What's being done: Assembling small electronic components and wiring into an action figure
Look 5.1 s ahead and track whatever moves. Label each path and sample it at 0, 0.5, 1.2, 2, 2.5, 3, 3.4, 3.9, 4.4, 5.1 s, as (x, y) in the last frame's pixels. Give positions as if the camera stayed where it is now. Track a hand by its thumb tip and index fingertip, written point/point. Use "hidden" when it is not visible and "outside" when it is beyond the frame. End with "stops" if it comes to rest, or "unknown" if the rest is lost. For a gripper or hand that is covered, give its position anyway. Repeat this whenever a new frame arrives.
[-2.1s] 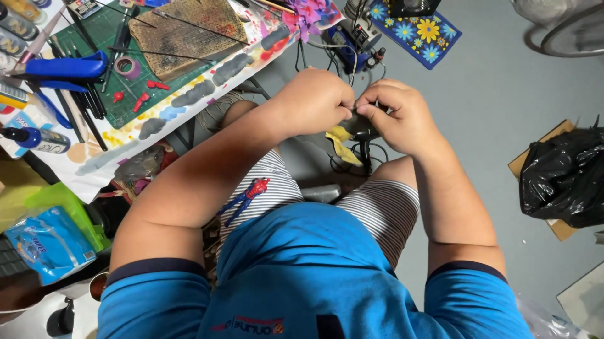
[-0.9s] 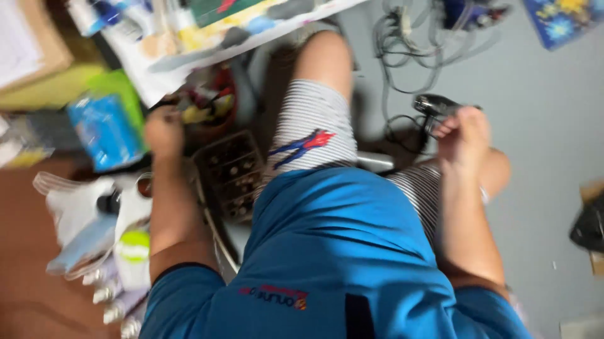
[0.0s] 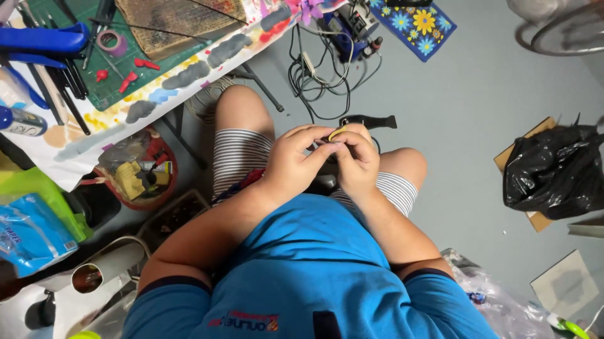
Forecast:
red and blue Spider-Man action figure: (245, 182) (245, 182) (245, 182) (245, 182) (245, 182) (245, 182) (245, 184) (277, 160) (352, 157) (338, 162)
small piece of sandpaper: (336, 135) (341, 138) (328, 131) (330, 144) (337, 140) (343, 137) (346, 130) (345, 131) (382, 155) (361, 151)
left hand: (334, 143)/(331, 129) (335, 140)/(337, 131) (324, 137)/(328, 128) (331, 144)/(327, 146) (298, 124)/(311, 127) (218, 155)/(230, 150) (246, 195)/(242, 173) (280, 163)/(277, 147) (352, 161)/(349, 153) (336, 154)/(339, 147)
right hand: (335, 141)/(334, 140) (334, 141)/(352, 131) (332, 140)/(332, 133) (333, 143)/(332, 145) (329, 136)/(328, 137) (343, 137)/(342, 135) (345, 132)/(345, 132) (344, 132)/(345, 128) (379, 156)/(383, 149) (355, 153)/(358, 145)

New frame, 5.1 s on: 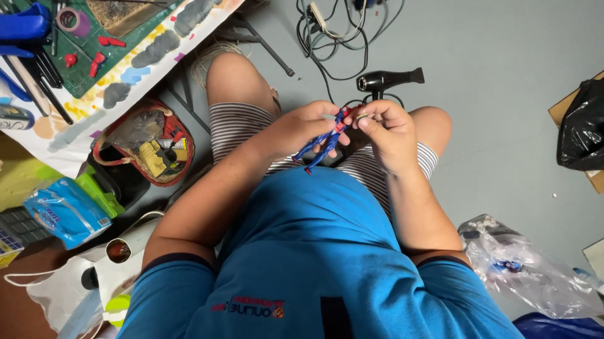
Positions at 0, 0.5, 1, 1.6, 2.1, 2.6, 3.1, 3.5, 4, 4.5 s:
red and blue Spider-Man action figure: (334, 133) (334, 112) (322, 100) (333, 111) (334, 115) (335, 117) (335, 118) (335, 115) stops
small piece of sandpaper: (363, 117) (373, 106) (388, 108) (364, 118) (357, 124) stops
left hand: (333, 123)/(340, 113) (338, 136)/(336, 87) (337, 105)/(334, 95) (343, 123)/(335, 109) (344, 132)/(335, 112) (345, 131)/(333, 110) (346, 132)/(334, 111) (345, 129)/(333, 108) stops
right hand: (357, 119)/(360, 110) (373, 109)/(373, 100) (390, 110)/(393, 103) (366, 117)/(368, 114) (358, 122)/(365, 121) (358, 123)/(365, 124) stops

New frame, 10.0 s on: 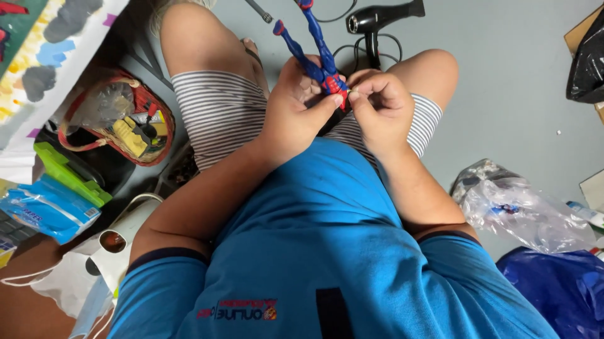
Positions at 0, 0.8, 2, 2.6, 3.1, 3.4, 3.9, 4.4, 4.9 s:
small piece of sandpaper: (351, 93) (352, 93) (365, 88) (356, 91) (354, 95) (358, 92) (355, 95) (355, 95) (363, 91)
left hand: (340, 96)/(325, 67) (342, 100)/(327, 70) (341, 96)/(338, 88) (341, 100)/(327, 81) (341, 100)/(327, 82) (341, 99)/(327, 79) stops
right hand: (354, 91)/(360, 96) (356, 91)/(365, 94) (367, 90)/(373, 87) (357, 90)/(363, 92) (356, 94)/(361, 97) (356, 91)/(362, 93) (353, 96)/(361, 95) (354, 96)/(363, 97) (363, 92)/(373, 92)

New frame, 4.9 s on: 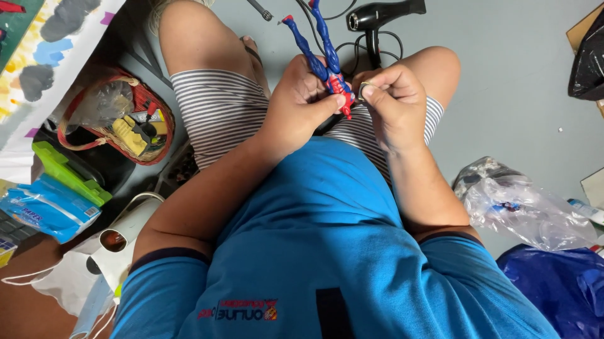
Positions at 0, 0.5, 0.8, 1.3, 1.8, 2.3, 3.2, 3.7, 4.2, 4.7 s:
red and blue Spider-Man action figure: (332, 78) (336, 85) (338, 88) (331, 89) stops
small piece of sandpaper: (363, 88) (362, 103) (353, 111) (365, 98) (360, 91) stops
left hand: (345, 98)/(332, 75) (342, 103)/(344, 76) (342, 105)/(347, 81) (345, 107)/(334, 78) (346, 103)/(341, 74) (346, 106)/(345, 83) (346, 105)/(337, 79) (344, 102)/(331, 76) (346, 103)/(335, 77) (344, 99)/(331, 74)
right hand: (364, 88)/(374, 89) (364, 100)/(365, 99) (355, 108)/(359, 103) (368, 97)/(374, 97) (361, 87)/(369, 88) (359, 89)/(367, 91) stops

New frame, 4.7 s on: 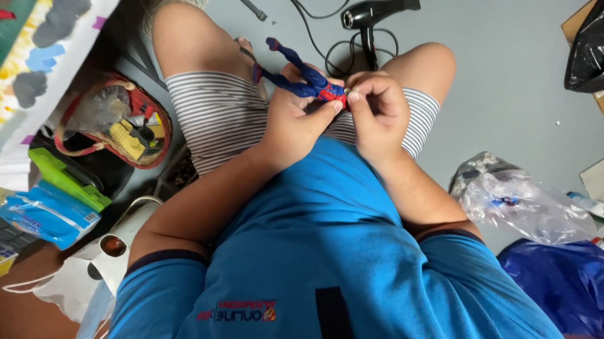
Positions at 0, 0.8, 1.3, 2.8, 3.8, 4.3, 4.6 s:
left hand: (336, 99)/(323, 73) (340, 104)/(336, 82) (333, 100)/(324, 78) (339, 105)/(339, 85) (340, 104)/(335, 88) (341, 104)/(332, 81) (340, 99)/(331, 78)
right hand: (349, 90)/(357, 93) (349, 89)/(356, 90) (346, 88)/(354, 90) (353, 87)/(361, 90) (356, 86)/(360, 90) (362, 84)/(369, 86) (356, 89)/(362, 92)

